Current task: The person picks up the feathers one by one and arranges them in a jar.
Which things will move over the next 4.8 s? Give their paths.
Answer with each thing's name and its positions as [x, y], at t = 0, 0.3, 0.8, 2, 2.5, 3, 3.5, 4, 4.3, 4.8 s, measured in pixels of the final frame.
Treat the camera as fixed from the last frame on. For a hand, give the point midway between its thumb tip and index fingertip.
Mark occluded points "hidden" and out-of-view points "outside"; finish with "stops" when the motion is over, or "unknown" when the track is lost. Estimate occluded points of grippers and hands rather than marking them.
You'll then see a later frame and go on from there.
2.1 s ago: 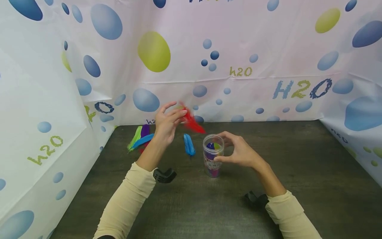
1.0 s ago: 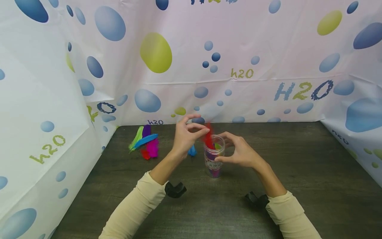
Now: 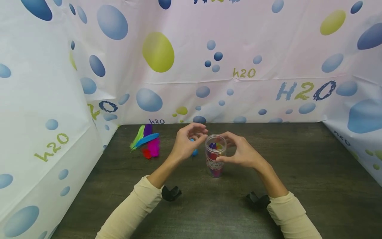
fluffy red feather: [146, 153] [146, 153] [146, 153] [146, 153] [146, 153] [149, 151] [153, 143] [155, 138] [157, 131] [162, 134]
left hand: [206, 132] [201, 137] [187, 141] [146, 140] [145, 146] [145, 145] [147, 137] [149, 131] [151, 126] [156, 131]

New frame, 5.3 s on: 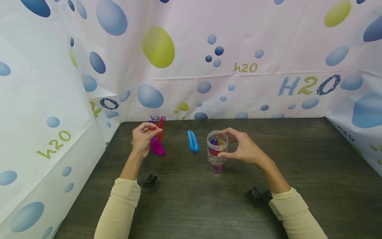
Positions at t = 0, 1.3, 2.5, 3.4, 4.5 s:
fluffy red feather: [160, 130] [157, 131] [152, 130] [163, 126] [191, 123]
left hand: [157, 128] [157, 127] [145, 122] [154, 115] [183, 103]

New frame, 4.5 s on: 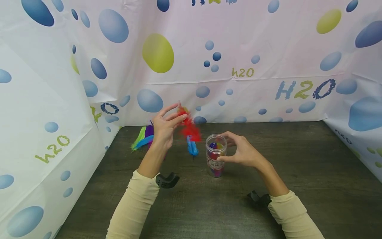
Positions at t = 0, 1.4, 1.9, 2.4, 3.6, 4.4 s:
fluffy red feather: [189, 127] [211, 135] [214, 145] [214, 154] stops
left hand: [181, 108] [208, 120] [211, 126] [207, 128] [169, 134] [152, 138]

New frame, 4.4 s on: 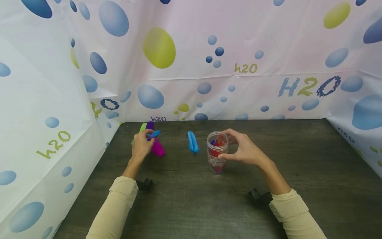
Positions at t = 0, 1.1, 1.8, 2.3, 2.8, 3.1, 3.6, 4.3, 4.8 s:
blue feather: [152, 135] [152, 135] [150, 135] [148, 135] [144, 132] [139, 137] [137, 134] [146, 129] [152, 135]
left hand: [152, 135] [151, 136] [148, 135] [143, 136] [137, 134] [135, 136] [135, 132] [142, 123] [146, 120]

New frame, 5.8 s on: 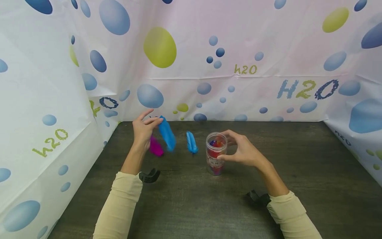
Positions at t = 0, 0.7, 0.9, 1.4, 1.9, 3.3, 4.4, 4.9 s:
blue feather: [167, 133] [184, 125] [189, 122] [197, 121] [203, 122] [215, 142] [214, 149] [214, 149]
left hand: [157, 113] [169, 102] [172, 100] [181, 96] [190, 96] [213, 119] [198, 122] [181, 121]

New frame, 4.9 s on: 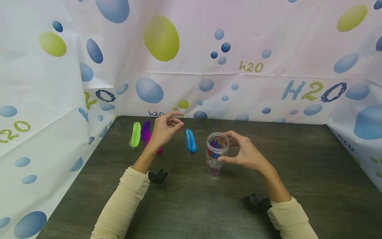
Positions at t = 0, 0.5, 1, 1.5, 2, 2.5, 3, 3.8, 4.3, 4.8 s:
magenta feather: [151, 143] [151, 143] [158, 140] [169, 141] [168, 141] [165, 137] [168, 135] [183, 129] [192, 125] [196, 120]
left hand: [182, 119] [161, 124] [151, 129] [169, 132] [168, 133] [168, 129] [170, 126] [179, 119] [184, 112] [187, 105]

